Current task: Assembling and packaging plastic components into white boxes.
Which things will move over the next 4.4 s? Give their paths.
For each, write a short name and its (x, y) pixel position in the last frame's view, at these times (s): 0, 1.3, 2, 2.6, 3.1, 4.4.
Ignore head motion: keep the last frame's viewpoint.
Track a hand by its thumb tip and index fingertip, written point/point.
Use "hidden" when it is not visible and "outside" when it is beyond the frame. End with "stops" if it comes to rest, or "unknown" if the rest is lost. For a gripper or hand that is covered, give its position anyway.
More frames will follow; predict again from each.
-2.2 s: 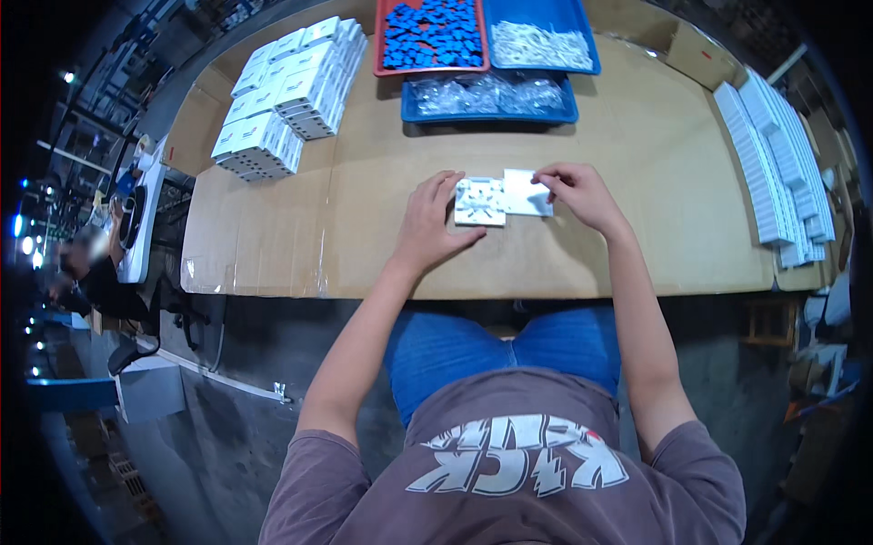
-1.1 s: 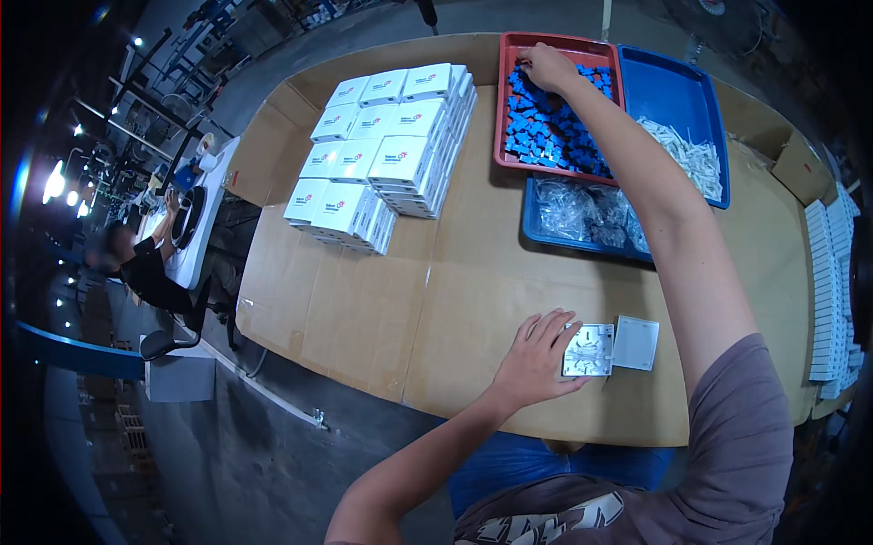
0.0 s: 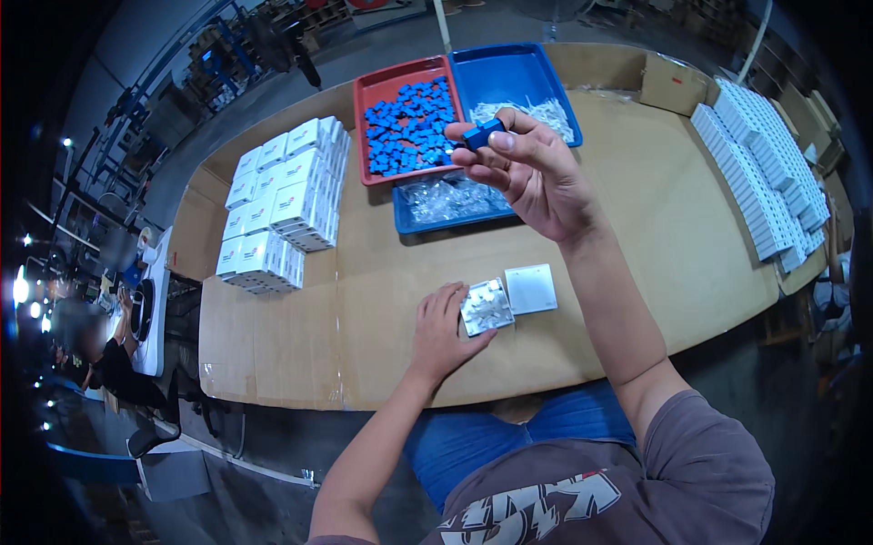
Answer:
white plastic box base: (486, 307) (486, 307) (486, 307) (486, 307) (477, 294) (478, 336)
white box lid with logo: (531, 289) (531, 289) (531, 289) (531, 289) (531, 286) (559, 285)
small blue plastic connector: (483, 134) (480, 283) (466, 294) (466, 292) (468, 274) (489, 331)
left hand: (489, 333)/(467, 290) (491, 330)/(457, 286) (488, 329)/(457, 286) (487, 328)/(456, 286) (489, 325)/(448, 276) (465, 332)/(439, 296)
right hand: (502, 136)/(495, 124) (481, 296)/(477, 273) (474, 302)/(467, 287) (474, 305)/(469, 293) (547, 303)/(544, 271) (569, 288)/(567, 244)

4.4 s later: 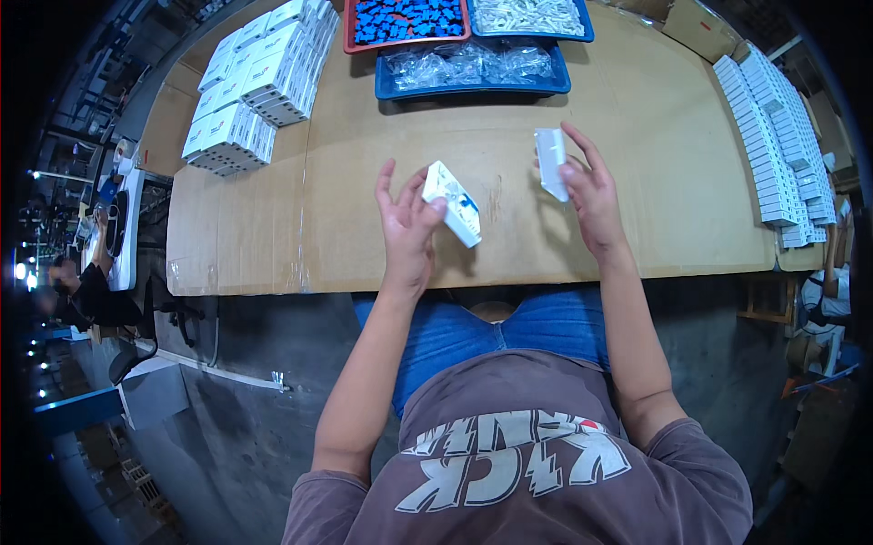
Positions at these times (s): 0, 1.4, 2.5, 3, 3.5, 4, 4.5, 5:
white plastic box base: (453, 204) (484, 238) (487, 244) (477, 246) (468, 250) (493, 257) (517, 240) (518, 245)
white box lid with logo: (551, 163) (475, 202) (481, 219) (471, 224) (473, 243) (500, 254) (524, 251) (523, 256)
small blue plastic connector: (467, 203) (515, 244) (513, 250) (504, 252) hidden hidden hidden hidden
left hand: (438, 198)/(413, 161) (435, 219)/(492, 207) (454, 211)/(492, 208) (434, 217)/(478, 206) (420, 216)/(470, 202) (486, 225)/(507, 215) (524, 247)/(517, 215) (526, 257)/(517, 220)
right hand: (562, 168)/(564, 127) (488, 207)/(459, 195) (469, 220)/(454, 220) (455, 229)/(440, 226) (471, 281)/(442, 218) (503, 303)/(467, 217) (547, 227)/(533, 203) (544, 245)/(539, 216)

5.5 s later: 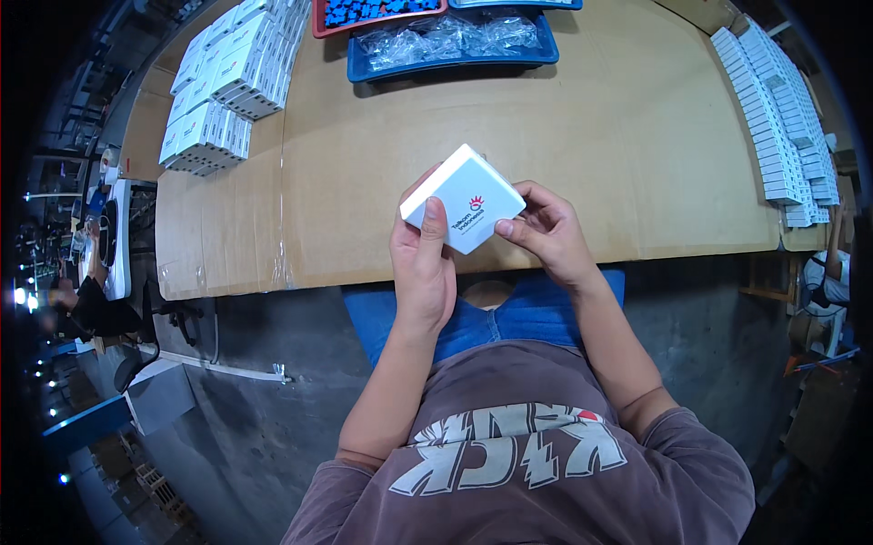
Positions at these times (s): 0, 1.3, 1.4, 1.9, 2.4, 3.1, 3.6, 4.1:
white plastic box base: (461, 199) (526, 214) (527, 216) (522, 220) (505, 221) (509, 221) (486, 187) (564, 203)
white box lid with logo: (467, 206) (527, 227) (528, 230) (521, 233) (506, 233) (512, 232) (480, 179) (570, 201)
left hand: (426, 200)/(440, 176) (515, 242)/(511, 200) (513, 244)/(512, 203) (518, 239)/(507, 197) (503, 240)/(490, 212) (456, 209)/(481, 184) (477, 214)/(466, 186) (485, 275)/(483, 259)
right hand: (496, 231)/(495, 200) (535, 238)/(535, 196) (537, 240)/(536, 197) (532, 238)/(530, 201) (528, 242)/(529, 208) (529, 235)/(527, 206) (540, 199)/(547, 149) (538, 233)/(554, 165)

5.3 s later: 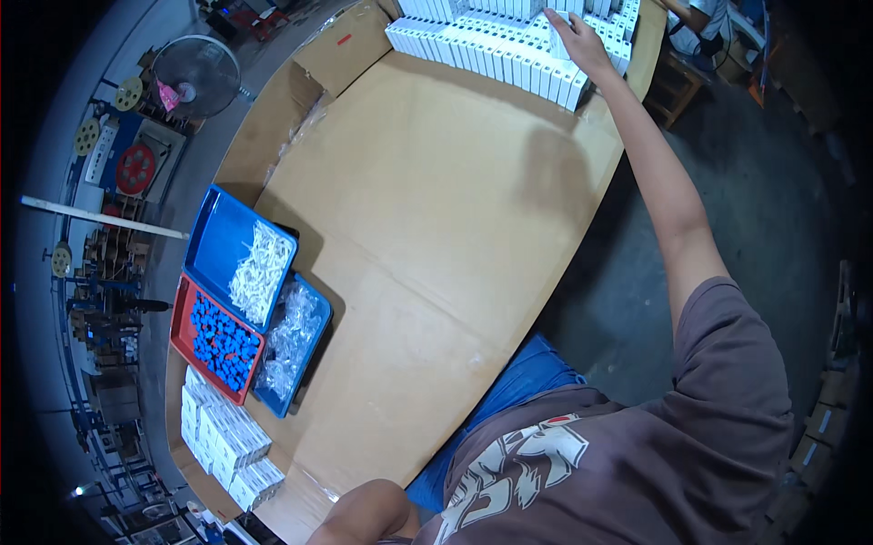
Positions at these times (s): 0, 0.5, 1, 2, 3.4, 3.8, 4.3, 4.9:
white plastic box base: (561, 35) (548, 5) hidden hidden hidden hidden hidden hidden
white box lid with logo: (561, 33) (548, 2) hidden hidden hidden hidden hidden hidden
closed white box with logo: hidden hidden hidden hidden (185, 398) (185, 398) (202, 380) (153, 425)
right hand: (543, 21)/(561, 19) (531, 5)/outside (524, 4)/(549, 1) (510, 74)/(512, 62) (180, 353)/(176, 348) (175, 385)/(175, 381) (200, 404)/(196, 386) (155, 418)/(148, 414)

